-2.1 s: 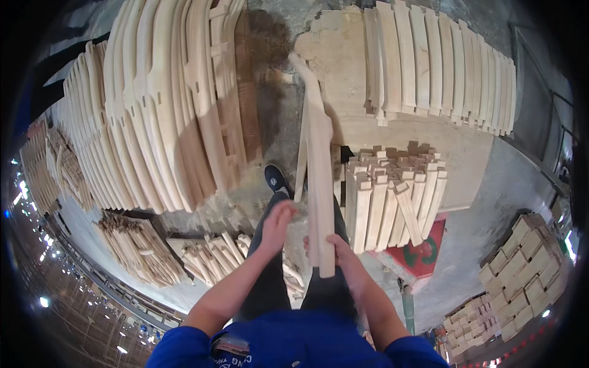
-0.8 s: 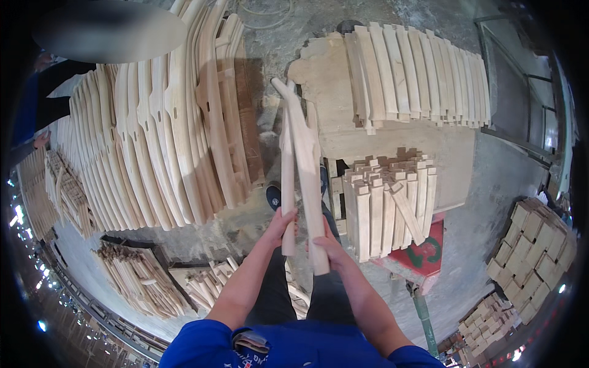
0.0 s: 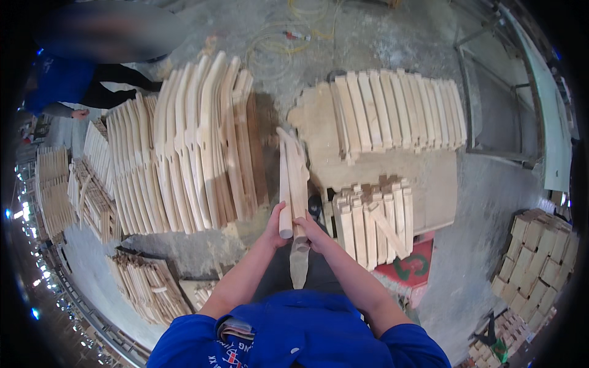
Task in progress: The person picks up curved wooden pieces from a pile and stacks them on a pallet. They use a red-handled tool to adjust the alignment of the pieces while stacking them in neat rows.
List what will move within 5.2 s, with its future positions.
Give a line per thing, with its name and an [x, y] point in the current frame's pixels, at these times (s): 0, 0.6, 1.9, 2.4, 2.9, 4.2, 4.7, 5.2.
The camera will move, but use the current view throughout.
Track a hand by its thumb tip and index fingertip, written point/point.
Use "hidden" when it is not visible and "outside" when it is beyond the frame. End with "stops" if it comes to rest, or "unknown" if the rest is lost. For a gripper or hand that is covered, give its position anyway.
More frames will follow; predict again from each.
pair of curved wooden pieces: [298, 179] [268, 105] [254, 10] outside [246, 6] outside [187, 0] [182, 2]
curved wooden piece: [285, 179] [260, 90] outside outside outside outside [184, 4] [181, 6]
left hand: [285, 202]/[302, 207] [292, 102]/[313, 121] [264, 11]/[269, 21] [242, 9]/[255, 9] [246, 14]/[258, 17] outside [189, 7]/outside [183, 8]/[180, 5]
right hand: [295, 219]/[296, 209] [302, 121]/[293, 129] [270, 16]/[277, 13] outside/[258, 2] [258, 6]/[260, 14] outside outside/[194, 2] [126, 29]/[121, 38]

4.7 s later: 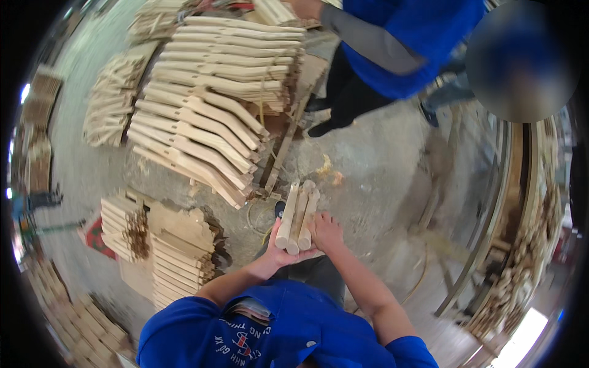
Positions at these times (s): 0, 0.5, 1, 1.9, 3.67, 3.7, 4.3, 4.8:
pair of curved wooden pieces: [303, 218] [301, 212] [321, 227] [334, 247] [344, 242] [344, 244] [343, 250] [380, 298]
curved wooden piece: [288, 215] [285, 212] [305, 231] [323, 259] [337, 257] [336, 258] [340, 260] [382, 299]
red-handled air tool: [288, 256] [288, 256] [288, 256] [319, 171] [343, 173] [345, 172] [325, 187] [307, 200]
left hand: [278, 217]/[309, 219] [282, 211]/[302, 207] [304, 233]/[323, 222] [330, 280]/[342, 257] [346, 268]/[363, 252] [346, 269]/[363, 252] [351, 263]/[364, 252] [398, 292]/[386, 284]
right hand: [308, 225]/[316, 217] [256, 145]/[251, 131] [264, 96]/[261, 83] [318, 175]/[315, 167] [340, 191]/[343, 180] [343, 187]/[346, 176] [348, 159]/[345, 156] [324, 222]/[326, 219]

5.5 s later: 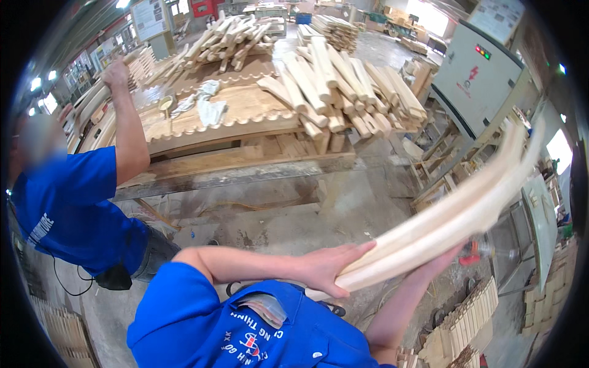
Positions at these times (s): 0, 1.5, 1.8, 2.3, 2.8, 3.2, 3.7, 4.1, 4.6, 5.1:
red-handled air tool: [474, 252] outside outside outside outside outside outside outside outside outside
left hand: [347, 295]/[370, 241] [408, 324]/[424, 320] outside outside outside outside outside outside outside outside
right hand: [467, 240]/[462, 225] outside outside outside outside outside outside outside outside outside

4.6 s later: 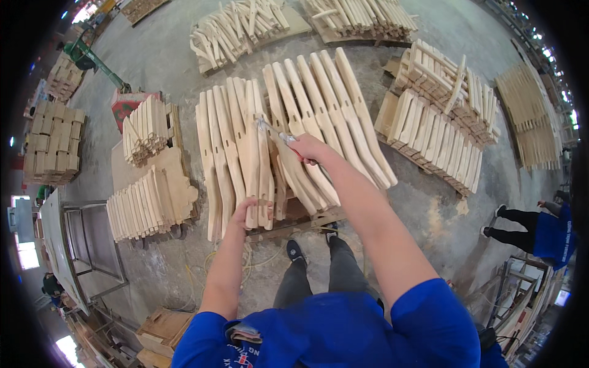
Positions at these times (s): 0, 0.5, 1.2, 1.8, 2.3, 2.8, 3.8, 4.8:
red-handled air tool: [288, 141] [311, 131] [282, 131] [305, 124] [351, 144] [348, 175] [294, 264] [399, 207]
bunch of curved wooden pieces: [258, 156] [265, 144] [238, 153] [256, 146] [259, 141] outside hidden hidden
left hand: [255, 198]/[272, 203] [260, 179]/[278, 185] [240, 204]/[261, 206] [254, 200]/[269, 205] [245, 191]/[262, 198] outside/[304, 357] outside [285, 136]/[283, 139]
right hand: [290, 143]/[298, 156] [310, 133]/[319, 145] [283, 136]/[293, 148] [306, 126]/[316, 135] [344, 147]/[347, 153] [353, 185]/[348, 187] [299, 266]/[302, 269] [405, 220]/[397, 214]

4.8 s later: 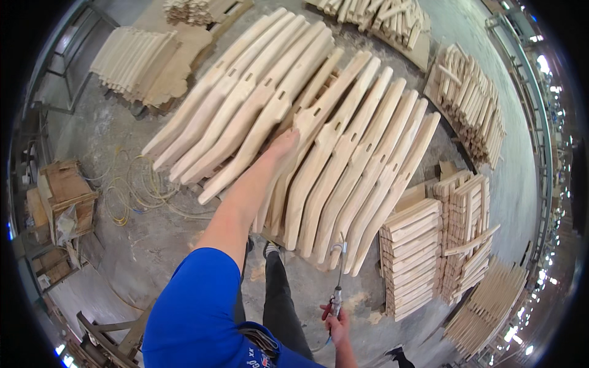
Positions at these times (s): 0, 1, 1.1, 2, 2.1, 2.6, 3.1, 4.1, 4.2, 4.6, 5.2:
red-handled air tool: [335, 302] [314, 267] [312, 262] [324, 269] [336, 276] [358, 246] [362, 234] [345, 271] [328, 263] [302, 285] [267, 312]
bunch of curved wooden pieces: [294, 124] [291, 124] [290, 120] [290, 111] [306, 121] [268, 219] [263, 227] outside hidden hidden hidden
left hand: [304, 130]/[299, 128] [240, 202]/[235, 178] [238, 199]/[232, 175] [246, 172]/[246, 134] [258, 182]/[253, 150] [214, 283]/[244, 271] [208, 270]/[246, 273] outside unknown
right hand: [329, 318]/[328, 305] [307, 284]/[310, 272] [305, 280]/[309, 267] [312, 289]/[318, 271] [325, 294]/[331, 275] [359, 255]/[355, 264] [361, 238]/[364, 255] [338, 273]/[338, 269] [319, 276]/[317, 271] [233, 295]/[230, 289] [267, 317]/[268, 319]

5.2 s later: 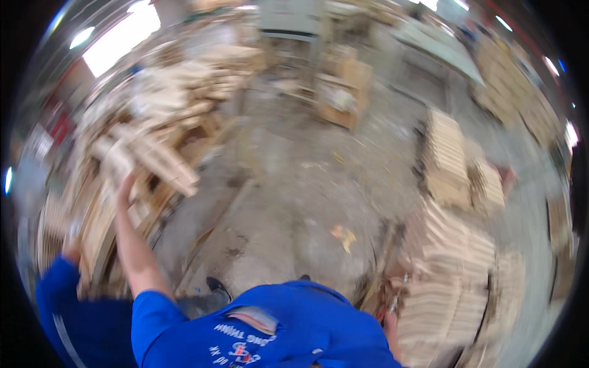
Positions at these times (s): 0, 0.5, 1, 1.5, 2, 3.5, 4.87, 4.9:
red-handled air tool: [392, 305] [362, 366] outside [354, 334] [332, 319] [476, 299] [480, 285] [481, 287]
left hand: [131, 173]/[132, 172] [334, 209]/[340, 193] [396, 309]/[406, 312] [425, 266]/[426, 263] [438, 267]/[439, 257] [466, 271]/[458, 281] [460, 267]/[452, 275] [460, 268]/[452, 275]
right hand: [384, 307]/[381, 308] [357, 365]/[357, 364] outside [347, 330]/[346, 329] [330, 311]/[327, 310] [475, 300]/[468, 304] [479, 287]/[471, 291] [479, 287]/[470, 292]

